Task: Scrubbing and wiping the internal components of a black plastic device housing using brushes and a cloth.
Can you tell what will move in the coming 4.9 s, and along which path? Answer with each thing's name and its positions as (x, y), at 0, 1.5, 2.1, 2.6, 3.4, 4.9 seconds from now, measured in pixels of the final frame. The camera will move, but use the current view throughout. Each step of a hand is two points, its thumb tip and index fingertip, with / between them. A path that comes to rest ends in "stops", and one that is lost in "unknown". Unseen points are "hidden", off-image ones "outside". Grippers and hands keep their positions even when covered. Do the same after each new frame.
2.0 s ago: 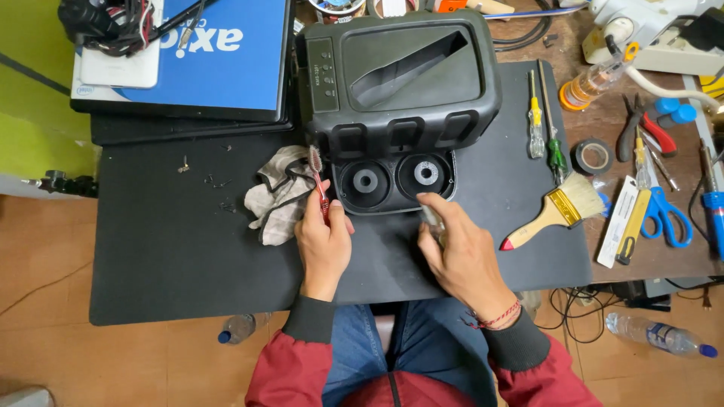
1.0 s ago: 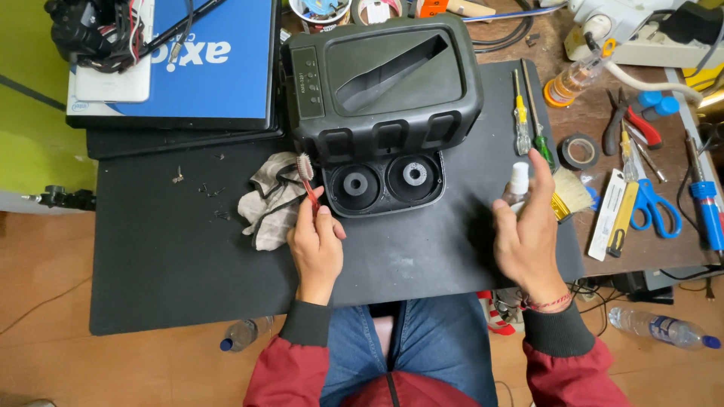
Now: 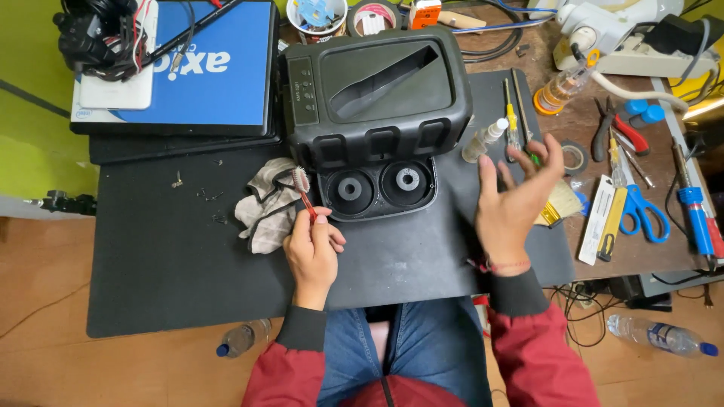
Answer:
red toothbrush: (311, 209) (446, 188) (445, 183) (433, 198) (434, 209) (415, 169)
left hand: (319, 217)/(332, 216) (363, 217)/(357, 216) (361, 218)/(356, 215) (362, 218)/(357, 216) (359, 214)/(352, 217) (358, 217)/(352, 218)
right hand: (485, 159)/(551, 137) (463, 185)/(461, 188) (459, 183)/(462, 186) (448, 194)/(454, 201) (441, 203)/(464, 225) (423, 165)/(441, 171)

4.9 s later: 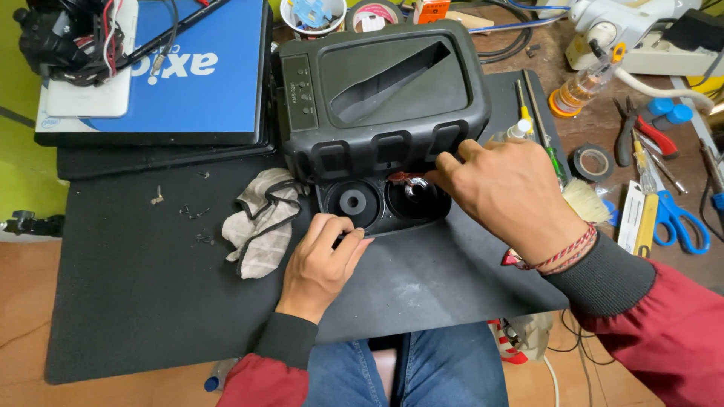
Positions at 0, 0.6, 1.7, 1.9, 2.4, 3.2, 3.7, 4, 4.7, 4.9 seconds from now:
red toothbrush: (431, 176) (431, 176) (461, 203) (469, 209) (467, 206) (460, 216) (421, 239) (407, 219) (390, 220) (406, 210)
left hand: (365, 233)/(357, 235) (366, 234)/(358, 235) (367, 232)/(359, 234) (369, 231)/(360, 233) (367, 232)/(357, 238) (370, 234)/(359, 235) (423, 235)/(427, 230) (397, 228)/(407, 217) (379, 220)/(385, 221) (393, 217)/(399, 215)
right hand: (440, 171)/(461, 178) (439, 174)/(465, 181) (482, 220)/(489, 230) (501, 225)/(509, 242) (500, 236)/(507, 237) (504, 265)/(492, 258) (420, 268)/(428, 271) (451, 261)/(438, 254) (460, 205)/(458, 179) (462, 206)/(457, 179)

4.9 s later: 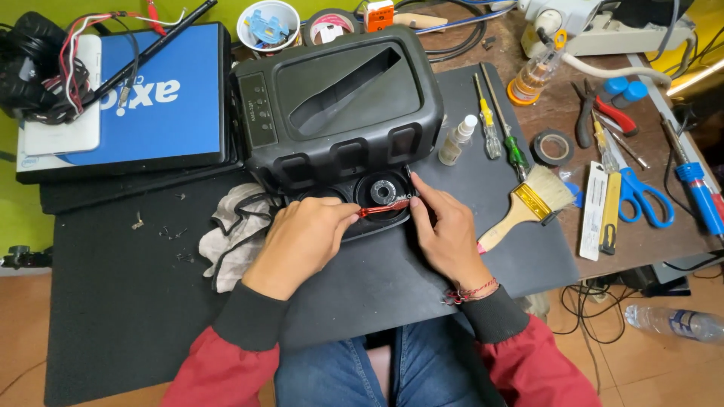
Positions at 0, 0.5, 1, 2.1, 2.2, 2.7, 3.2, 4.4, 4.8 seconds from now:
red toothbrush: (364, 211) (358, 223) (346, 229) (360, 217) (366, 211) (392, 229) (395, 225) (351, 224) (354, 217)
left hand: (351, 219)/(359, 216) (347, 227)/(349, 227) (328, 228)/(328, 242) (342, 228)/(358, 219) (351, 220)/(366, 212) (384, 239)/(390, 231) (392, 239)/(397, 231) (336, 237)/(348, 222) (341, 220)/(355, 227)

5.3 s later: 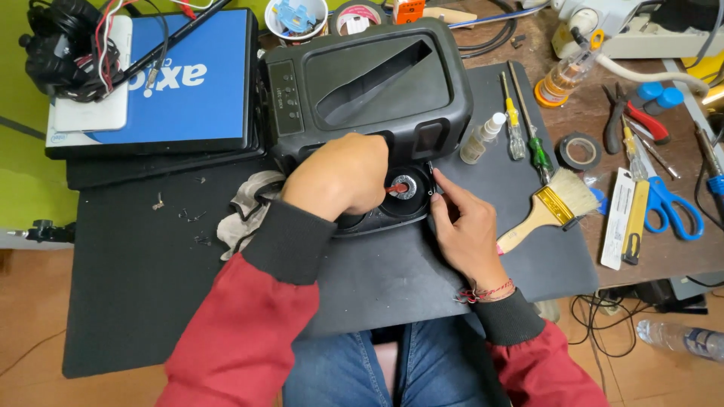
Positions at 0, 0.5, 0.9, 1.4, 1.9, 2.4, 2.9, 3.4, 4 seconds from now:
red toothbrush: (388, 190) (369, 186) (367, 205) (382, 219) (364, 205) (363, 213) (383, 221) (408, 234) (404, 216)
left hand: (371, 185)/(372, 180) (356, 178)/(367, 189) (353, 204)/(367, 209) (367, 225)/(386, 214) (347, 211)/(362, 200) (344, 225)/(363, 212) (367, 226)/(382, 216) (396, 257)/(395, 252) (310, 216)/(304, 206)
right hand: (439, 198)/(435, 172) (437, 200)/(433, 173) (441, 194)/(435, 172) (441, 194)/(435, 172) (444, 191)/(437, 172) (442, 195)/(437, 175) (441, 195)/(437, 175) (403, 243)/(392, 244) (419, 217)/(425, 214)

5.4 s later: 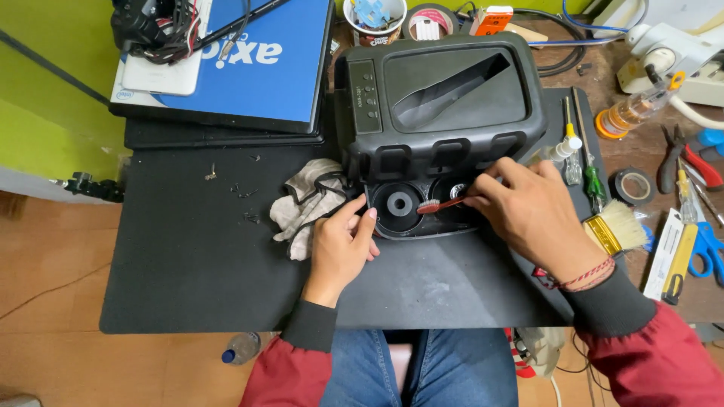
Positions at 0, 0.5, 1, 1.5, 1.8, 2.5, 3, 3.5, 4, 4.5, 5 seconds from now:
red toothbrush: (462, 200) (437, 196) (431, 211) (422, 196) (387, 194) (405, 240) (460, 209) (436, 233) (433, 240) (430, 247) (432, 233)
right hand: (470, 199)/(479, 193) (445, 194)/(454, 193) (440, 206)/(452, 211) (434, 190)/(446, 202) (402, 195)/(414, 211) (435, 272)/(422, 248) (499, 217)/(466, 207) (452, 273)/(441, 237) (441, 277)/(441, 244) (437, 279)/(436, 252) (444, 262)/(437, 238)

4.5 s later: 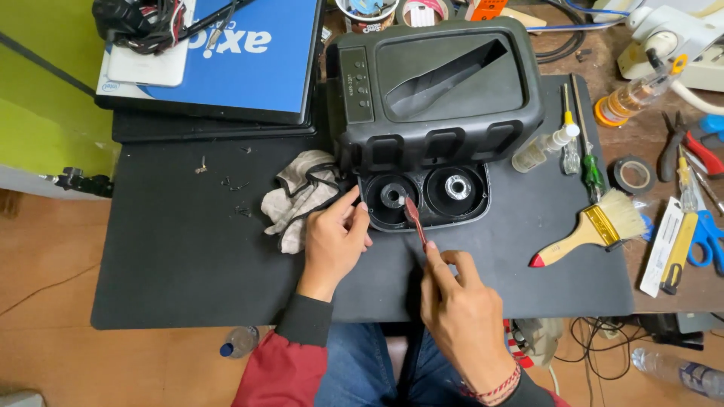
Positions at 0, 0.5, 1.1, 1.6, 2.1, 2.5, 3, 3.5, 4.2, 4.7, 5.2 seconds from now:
red toothbrush: (423, 239) (426, 225) (421, 187) (421, 199) (383, 226) (376, 207) (384, 228) (384, 213) (385, 213) (393, 241) (384, 227)
left hand: (364, 208)/(362, 188) (363, 208)/(362, 187) (361, 207)/(359, 186) (361, 206)/(360, 188) (359, 204)/(360, 191) (357, 205)/(365, 196) (359, 202)/(362, 192) (347, 212)/(361, 190) (368, 207)/(361, 195) (363, 204)/(363, 194) (362, 203)/(360, 192)
right hand: (431, 271)/(429, 244) (438, 254)/(430, 230) (443, 201)/(424, 194) (453, 217)/(432, 206) (407, 266)/(393, 228) (382, 246)/(371, 220) (405, 281)/(385, 230) (400, 246)/(389, 212) (398, 246)/(387, 212) (408, 275)/(400, 246) (398, 262)/(389, 228)

